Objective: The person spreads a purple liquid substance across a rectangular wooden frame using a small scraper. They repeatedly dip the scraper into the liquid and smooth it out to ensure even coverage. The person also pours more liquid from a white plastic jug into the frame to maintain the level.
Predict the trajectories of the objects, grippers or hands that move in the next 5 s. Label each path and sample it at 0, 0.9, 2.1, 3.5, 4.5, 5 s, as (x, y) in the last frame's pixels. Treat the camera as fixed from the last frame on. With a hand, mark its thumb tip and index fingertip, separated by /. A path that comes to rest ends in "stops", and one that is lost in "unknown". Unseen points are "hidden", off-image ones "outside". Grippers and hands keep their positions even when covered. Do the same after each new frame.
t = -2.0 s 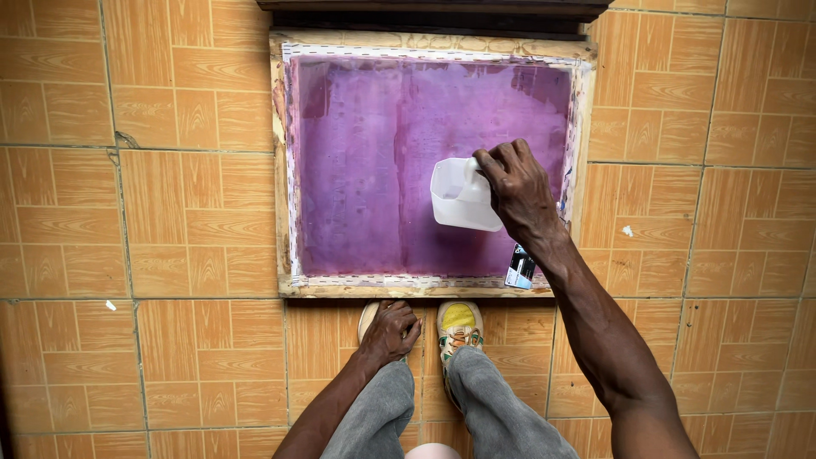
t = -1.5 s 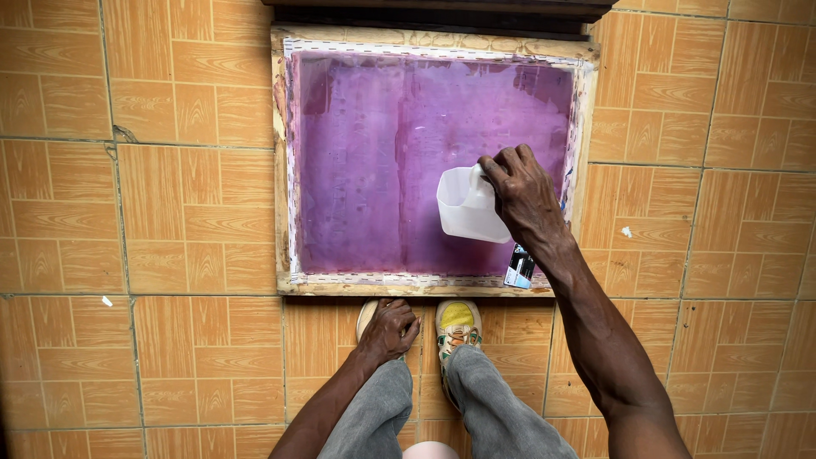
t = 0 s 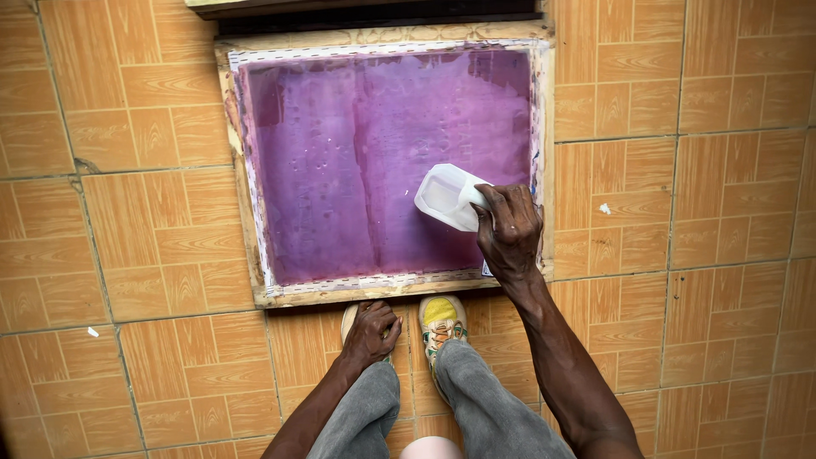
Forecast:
white plastic jug: (453, 198) (562, 196) (620, 222) stops
small black and white scraper card: (487, 268) (487, 268) (487, 268) (500, 254) (500, 254) (514, 242)
right hand: (476, 201)/(477, 189) (608, 204)/(614, 195) (655, 233)/(668, 230) (496, 246)/(519, 245) (493, 254)/(521, 249) (519, 237)/(523, 241)

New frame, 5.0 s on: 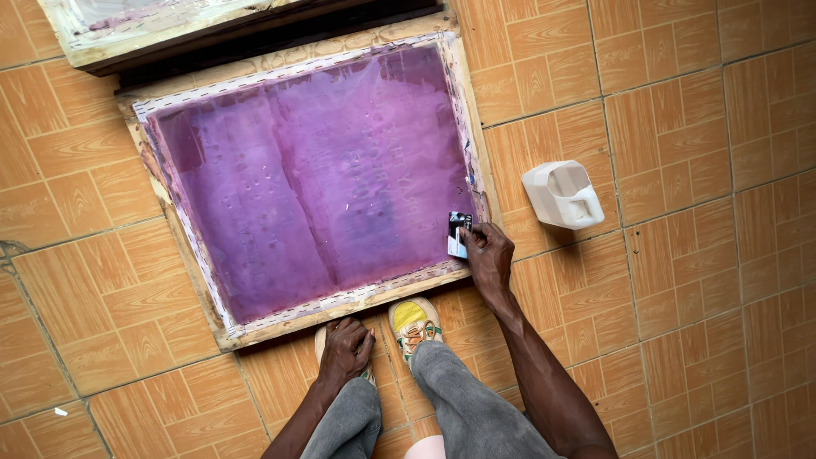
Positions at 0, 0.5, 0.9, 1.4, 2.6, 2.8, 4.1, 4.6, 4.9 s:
small black and white scraper card: (459, 235) (453, 200) (444, 163) (383, 168) (299, 246) (306, 218) (363, 125) (267, 161) (247, 212)
right hand: (463, 229)/(468, 232) (463, 194)/(466, 192) (449, 163)/(452, 162) (377, 181)/(383, 173) (316, 249)/(321, 243) (326, 227)/(331, 222) (367, 152)/(366, 130) (301, 187)/(277, 167) (268, 218)/(268, 213)

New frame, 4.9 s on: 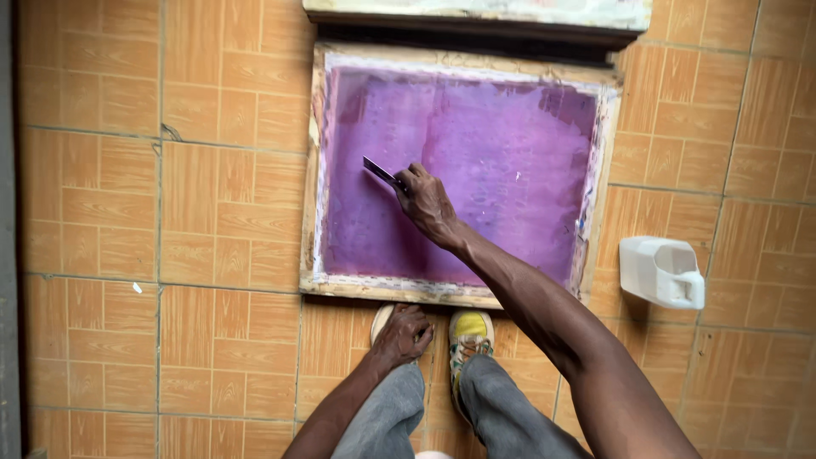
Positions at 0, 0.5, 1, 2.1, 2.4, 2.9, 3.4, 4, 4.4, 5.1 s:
small black and white scraper card: (381, 173) (443, 146) (556, 123) (388, 151) (384, 165) (486, 117) (573, 115) (522, 107) (418, 96) (385, 135)
right hand: (393, 186)/(395, 182) (447, 165)/(454, 171) (557, 142)/(551, 147) (402, 168)/(405, 168) (398, 179)/(407, 182) (488, 136)/(494, 144) (579, 133)/(577, 136) (512, 132)/(517, 128) (412, 121)/(416, 121) (400, 149)/(407, 150)

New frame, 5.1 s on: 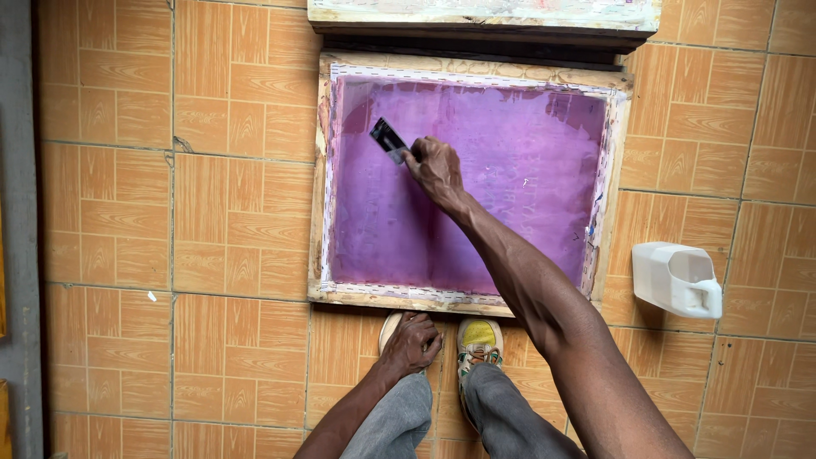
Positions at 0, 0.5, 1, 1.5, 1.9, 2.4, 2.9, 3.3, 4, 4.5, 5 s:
small black and white scraper card: (389, 140) (478, 118) (426, 133) (522, 112) (552, 114) (531, 114) (620, 115) (607, 118) (533, 206) (565, 137) (530, 213)
right hand: (403, 154)/(411, 156) (480, 137)/(487, 146) (436, 147)/(441, 155) (526, 131)/(529, 135) (556, 134)/(556, 141) (537, 131)/(537, 137) (622, 134)/(622, 141) (620, 131)/(621, 130) (555, 221)/(547, 214) (585, 148)/(578, 143) (552, 222)/(540, 217)

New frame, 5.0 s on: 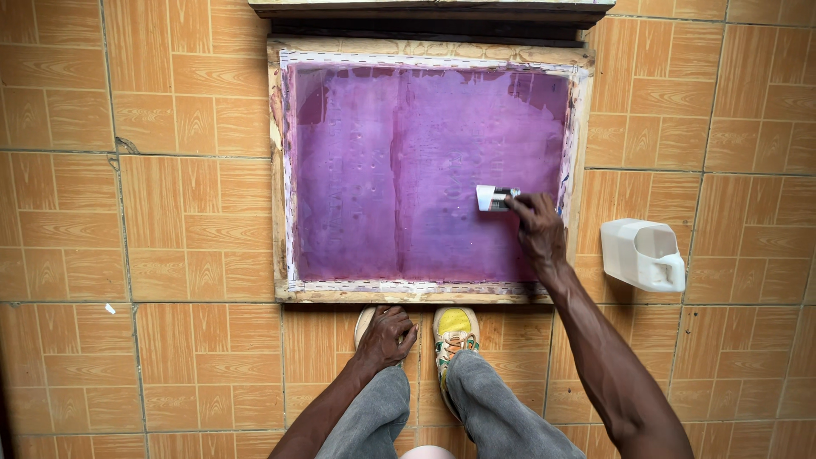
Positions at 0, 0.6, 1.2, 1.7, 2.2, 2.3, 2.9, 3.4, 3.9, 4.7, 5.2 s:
small black and white scraper card: (497, 199) (539, 128) (512, 209) (515, 285) (504, 238) (501, 219) (522, 137) (461, 217) (434, 271) (429, 159) (450, 90)
right hand: (520, 207)/(507, 203) (565, 135)/(555, 129) (535, 221)/(522, 214) (548, 292)/(532, 283) (525, 228)/(511, 229) (525, 209)/(513, 212) (539, 144)/(535, 145) (481, 232)/(468, 225) (460, 275)/(448, 271) (454, 159)/(446, 158) (467, 104)/(465, 100)

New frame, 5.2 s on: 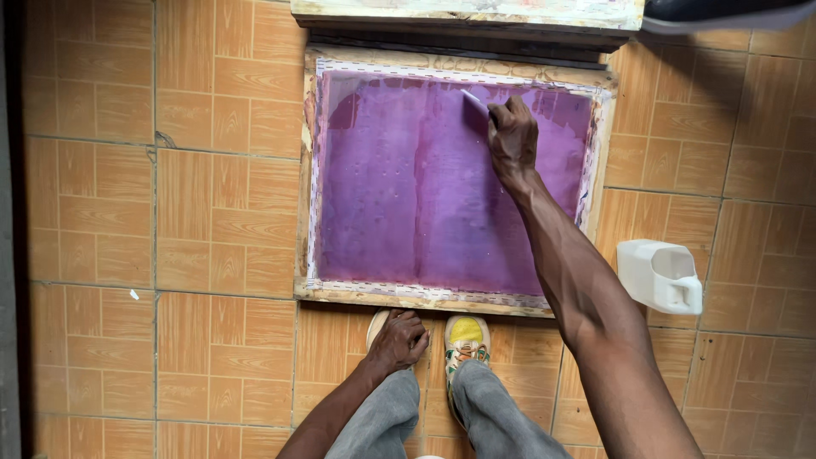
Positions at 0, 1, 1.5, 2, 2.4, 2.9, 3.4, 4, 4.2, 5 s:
small black and white scraper card: (476, 102) (399, 264) (405, 226) (403, 174) (418, 213) (425, 221) (409, 194) (407, 93) (392, 119) (373, 141)
left hand: (429, 332)/(417, 344) (429, 331)/(416, 343) (430, 331)/(416, 343) (430, 314)/(419, 323) (414, 220)/(410, 208) (415, 222)/(415, 221) (446, 349)/(443, 347) (430, 336)/(428, 337) stops
right hand: (491, 116)/(489, 112) (420, 260)/(414, 262) (425, 220)/(418, 222) (422, 175)/(419, 175) (429, 213)/(425, 216) (431, 222)/(429, 223) (437, 181)/(421, 188) (439, 95)/(430, 99) (416, 109)/(411, 118) (395, 143)/(382, 144)

